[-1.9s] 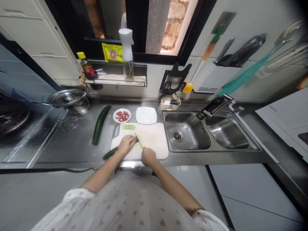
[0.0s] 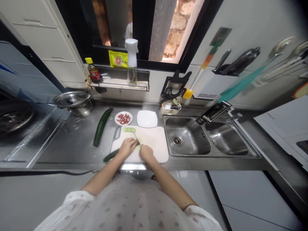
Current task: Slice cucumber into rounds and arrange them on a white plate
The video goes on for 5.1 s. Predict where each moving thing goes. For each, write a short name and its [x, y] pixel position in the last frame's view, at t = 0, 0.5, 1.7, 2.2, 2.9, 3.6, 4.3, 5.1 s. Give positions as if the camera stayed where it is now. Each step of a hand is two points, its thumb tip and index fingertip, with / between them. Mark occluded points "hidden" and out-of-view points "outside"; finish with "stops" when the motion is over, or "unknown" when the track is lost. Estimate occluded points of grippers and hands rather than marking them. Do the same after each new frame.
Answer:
kitchen knife with black handle: [139, 143] [143, 150] [149, 149] [151, 151] [157, 150] [156, 149] [156, 147] [152, 143]
round cucumber slice: hidden hidden [143, 143] [142, 144] [136, 132] stops
left hand: [136, 143]/[138, 142] [136, 143]/[138, 142] [132, 139]/[133, 137] [144, 144]/[143, 142] [133, 133]/[134, 131] [134, 131]/[134, 130] [136, 130]/[134, 130] [133, 138]/[133, 138]
right hand: [143, 149]/[142, 148] [148, 158]/[146, 157] [156, 156]/[155, 150] [156, 157]/[156, 149] [161, 156]/[162, 150] [160, 156]/[161, 150] [160, 154]/[161, 149] [155, 147]/[154, 150]

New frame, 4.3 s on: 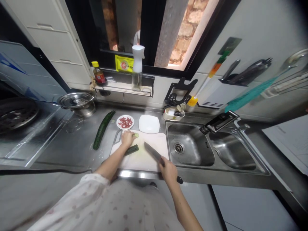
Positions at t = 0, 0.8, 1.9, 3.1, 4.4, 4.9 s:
kitchen knife with black handle: [156, 155] [153, 150] [145, 151] [142, 151] [141, 151] [141, 154]
left hand: [136, 135]/[135, 135] [133, 143]/[133, 143] [136, 149]/[138, 147] stops
right hand: [161, 163]/[161, 157] [156, 156]/[154, 158] [148, 157]/[148, 158] [145, 157]/[144, 157] [145, 158]/[143, 158] [146, 161]/[144, 160]

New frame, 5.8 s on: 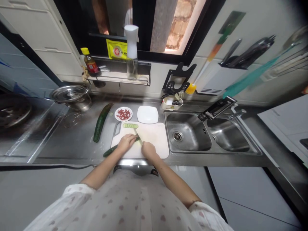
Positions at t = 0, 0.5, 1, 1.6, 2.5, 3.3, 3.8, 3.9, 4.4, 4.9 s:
right hand: [144, 146]/[143, 146] [146, 148]/[144, 148] [146, 151]/[145, 150] [144, 146]/[142, 146] [146, 148]/[143, 148] [147, 150]/[144, 148] stops

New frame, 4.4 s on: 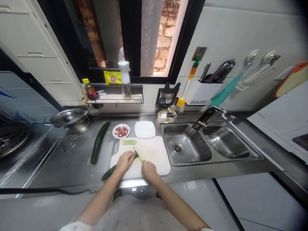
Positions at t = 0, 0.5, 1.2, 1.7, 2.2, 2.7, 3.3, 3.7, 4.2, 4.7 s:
kitchen knife with black handle: [140, 158] [141, 160] [145, 166] [149, 158] [151, 161] [155, 163] [155, 162] [155, 162] [151, 155] [146, 154]
round cucumber slice: hidden hidden hidden [142, 152] [142, 155] [136, 145] [136, 142] stops
left hand: [134, 155]/[137, 154] [134, 155]/[137, 154] [134, 155]/[136, 153] [131, 148]/[132, 145] [142, 155]/[142, 153] [134, 145]/[134, 144] [133, 141]/[134, 141] [134, 141]/[134, 141] [126, 149]/[126, 147] [131, 154]/[131, 153]
right hand: [146, 166]/[143, 165] [147, 168]/[144, 167] [151, 172]/[150, 172] [156, 165]/[154, 158] [157, 166]/[154, 158] [161, 170]/[160, 162] [162, 169]/[160, 162] [162, 169]/[160, 162] [157, 162]/[155, 161] [149, 159]/[149, 161]

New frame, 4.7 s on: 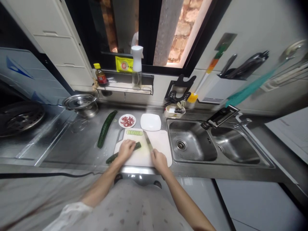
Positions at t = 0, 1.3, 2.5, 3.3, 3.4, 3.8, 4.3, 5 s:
kitchen knife with black handle: [150, 146] [144, 148] [145, 150] [144, 150] stops
right hand: [153, 151]/[153, 153] [147, 153]/[147, 153] [149, 156]/[147, 156] [149, 156]/[147, 156] [148, 154]/[145, 154] stops

